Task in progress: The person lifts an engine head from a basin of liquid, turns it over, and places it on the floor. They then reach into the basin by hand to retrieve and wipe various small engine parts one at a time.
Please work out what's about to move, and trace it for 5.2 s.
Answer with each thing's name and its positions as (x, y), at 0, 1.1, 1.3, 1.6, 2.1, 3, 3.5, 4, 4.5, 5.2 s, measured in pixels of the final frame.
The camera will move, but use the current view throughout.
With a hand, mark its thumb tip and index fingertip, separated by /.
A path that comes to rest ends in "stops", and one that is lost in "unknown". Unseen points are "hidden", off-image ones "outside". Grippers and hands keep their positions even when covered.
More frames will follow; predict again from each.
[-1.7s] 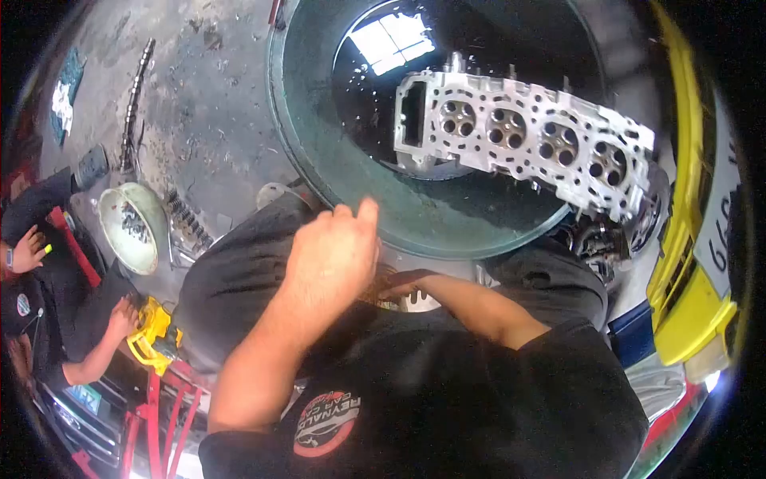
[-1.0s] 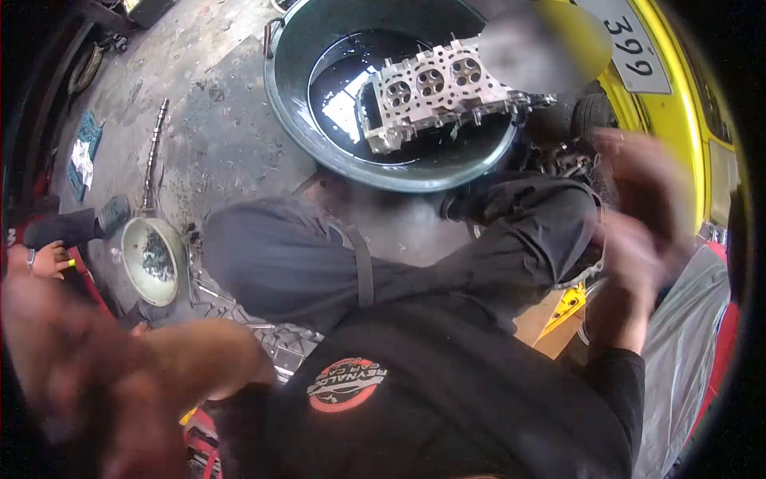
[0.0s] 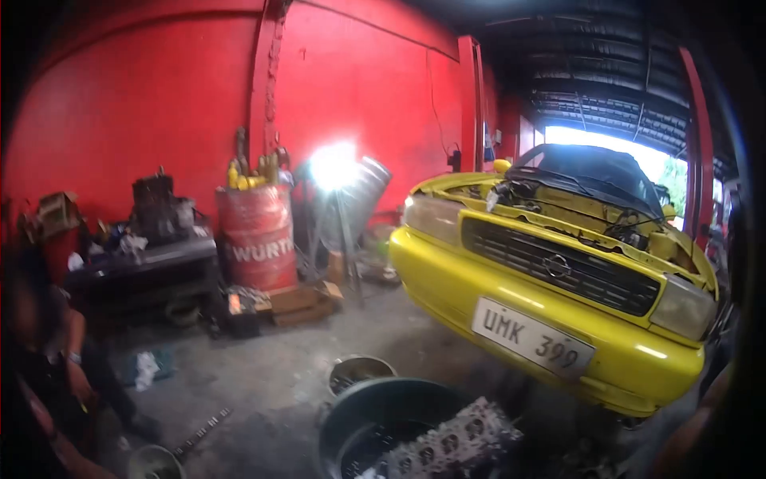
aluminium engine cylinder head: (443, 445) (442, 450) (435, 445) (419, 443) (417, 431) (438, 421) (430, 420) (419, 407) (404, 409) (406, 413)
left hand: (318, 439)/(329, 411) (365, 456)/(356, 446) (405, 461)/(390, 456) (399, 412)/(394, 427) (387, 429)/(391, 440) (405, 448)/(397, 448) outside outside (459, 477)/(464, 468) outside
right hand: (528, 445)/(523, 427) (510, 417)/(517, 419) (490, 409)/(494, 416) (447, 407)/(457, 404) (428, 394)/(430, 394) (461, 383)/(472, 390) (452, 373)/(461, 377) (430, 354)/(442, 359) (405, 352)/(410, 351) (411, 360)/(420, 359)

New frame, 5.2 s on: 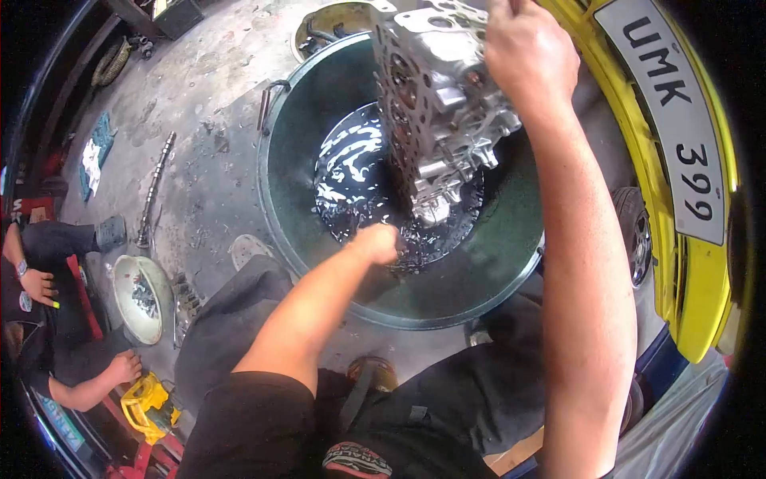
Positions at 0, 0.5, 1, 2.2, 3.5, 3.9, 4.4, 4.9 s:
aluminium engine cylinder head: (440, 108) (508, 154) (506, 149) (475, 157) (484, 148) (478, 171) (495, 208) (478, 166)
large green plastic basin: (401, 182) (401, 182) (401, 182) (401, 182) (401, 182) (402, 186) (393, 186) (388, 204)
thin metal rod: hidden (367, 246) hidden (388, 166) hidden (384, 262) (388, 258) (341, 320)
left hand: (392, 253)/(392, 244) (386, 212)/(386, 215) (377, 238)/(374, 235) (432, 188)/(432, 187) (360, 203)/(374, 210) (364, 268)/(360, 265) (368, 278)/(362, 273) (377, 256)/(366, 248)
right hand: (503, 1)/(515, 11) (616, 126)/(599, 130) (601, 117)/(591, 121) (610, 116)/(595, 120) (605, 134)/(600, 113) (599, 142)/(594, 134) (619, 210)/(607, 191) (598, 131)/(586, 118)

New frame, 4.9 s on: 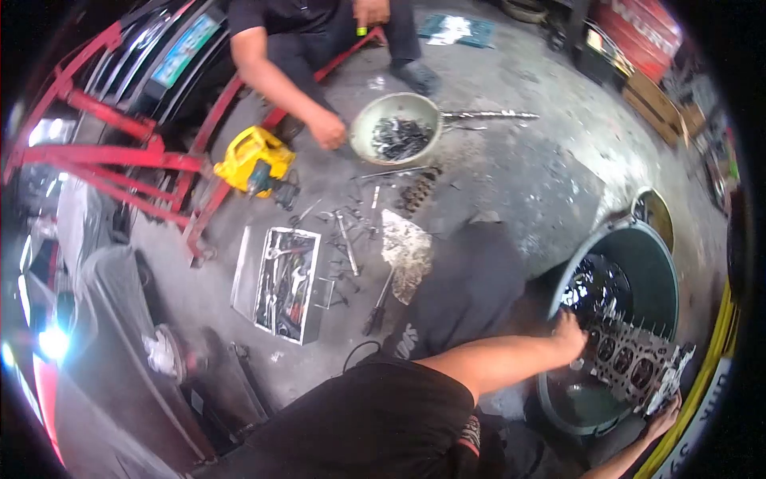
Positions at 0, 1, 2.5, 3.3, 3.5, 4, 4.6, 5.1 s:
aluminium engine cylinder head: (632, 359) (652, 365) (625, 343) (622, 323) (622, 326) (646, 355) (640, 362) (636, 358)
thin metal rod: (525, 337) (407, 313) hidden hidden hidden hidden hidden hidden
left hand: (583, 337)/(577, 327) (642, 359)/(662, 326) (645, 287)/(648, 279) (651, 247)/(658, 241) (649, 254)/(656, 250) (671, 316)/(678, 305) (664, 384)/(685, 353) (642, 374)/(622, 365)
right hand: (677, 398)/(677, 391) (677, 390)/(678, 383) (608, 417)/(605, 422) (626, 415)/(623, 424) (623, 416)/(619, 424) (631, 398)/(629, 408) (666, 389)/(658, 385) (664, 388)/(661, 383)

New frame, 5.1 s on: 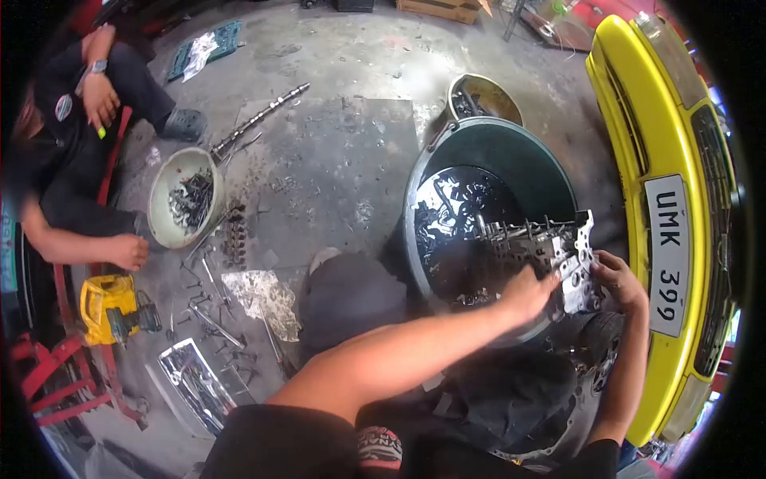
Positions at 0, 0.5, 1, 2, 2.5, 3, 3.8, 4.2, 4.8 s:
aluminium engine cylinder head: (541, 257) (546, 246) (545, 259) (578, 303) (574, 314) (571, 316) (560, 282) (549, 311) (560, 314)
left hand: (557, 274)/(529, 273) (556, 279)/(518, 287) (554, 317)/(533, 295) (521, 306)/(543, 314) (521, 321)/(543, 323) (507, 317)/(522, 328) (498, 274)/(509, 292) (490, 297)/(504, 310) (113, 315)/(124, 326)
right hand: (595, 265)/(588, 257) (582, 263)/(579, 253) (572, 287)/(570, 275) (666, 298)/(650, 306) (658, 335)/(644, 342) (666, 324)/(658, 338) (666, 345)/(649, 336) (640, 365)/(630, 340) (604, 347)/(610, 311)

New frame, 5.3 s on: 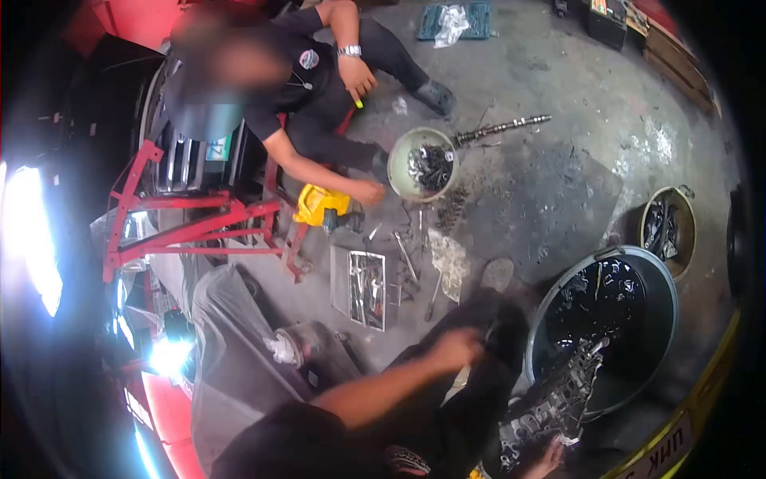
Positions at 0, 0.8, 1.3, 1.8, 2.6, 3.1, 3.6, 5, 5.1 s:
aluminium engine cylinder head: (551, 405) (551, 406) (549, 414) (545, 417) (518, 206) (520, 206) (513, 226) (504, 238) (505, 236)
left hand: (471, 347)/(468, 334) (529, 395)/(536, 405) (538, 405)/(547, 414) (517, 413)/(536, 425) (498, 177)/(504, 191) (512, 191)/(496, 194) (507, 241)/(492, 230) (484, 256)/(475, 243) (482, 253)/(474, 238)
right hand: (548, 442)/(554, 435) (552, 442)/(542, 448) (551, 453)/(541, 461) (517, 478)/outside (532, 190)/(529, 193) (544, 253)/(537, 254) (522, 306)/(510, 298) (499, 321)/(503, 318) (512, 329)/(516, 326)

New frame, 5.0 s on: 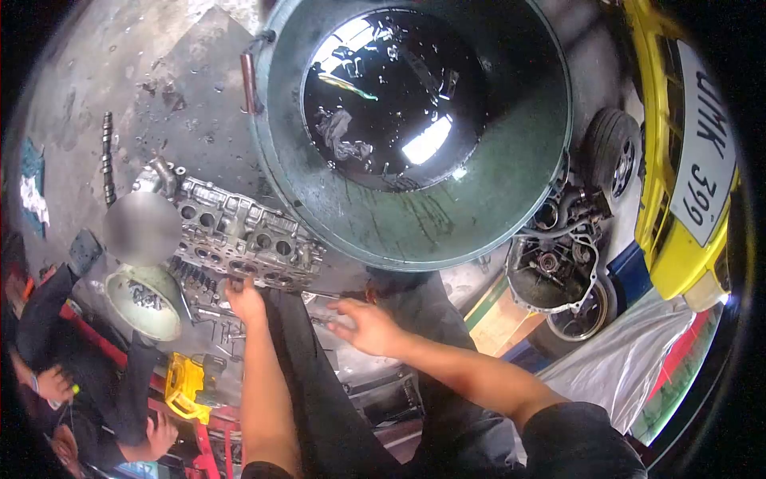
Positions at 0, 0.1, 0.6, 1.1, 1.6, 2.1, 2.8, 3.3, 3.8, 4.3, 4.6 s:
aluminium engine cylinder head: (233, 230) (230, 231) (198, 220) stops
large green plastic basin: (409, 114) (409, 114) (420, 106) (393, 93) (399, 84) (397, 89) (394, 89) (390, 90) (396, 94) (396, 100) (396, 93)
left hand: (247, 278)/(230, 279) (239, 284)/(220, 284) (294, 162)/(256, 168) (292, 158)/(251, 166) (292, 157)/(250, 167) (291, 159)/(255, 164) (290, 157)/(255, 161) (291, 158)/(257, 160) (291, 160)/(256, 162) stops
right hand: (331, 324)/(334, 303) (351, 315)/(351, 295) (499, 237)/(518, 211) (391, 41)/(419, 29) (336, 157)/(337, 143) (342, 143)/(330, 123) (398, 59)/(404, 30) (338, 56)/(359, 31) (345, 167)/(330, 154) (396, 146)/(382, 128) (387, 164)/(379, 140)

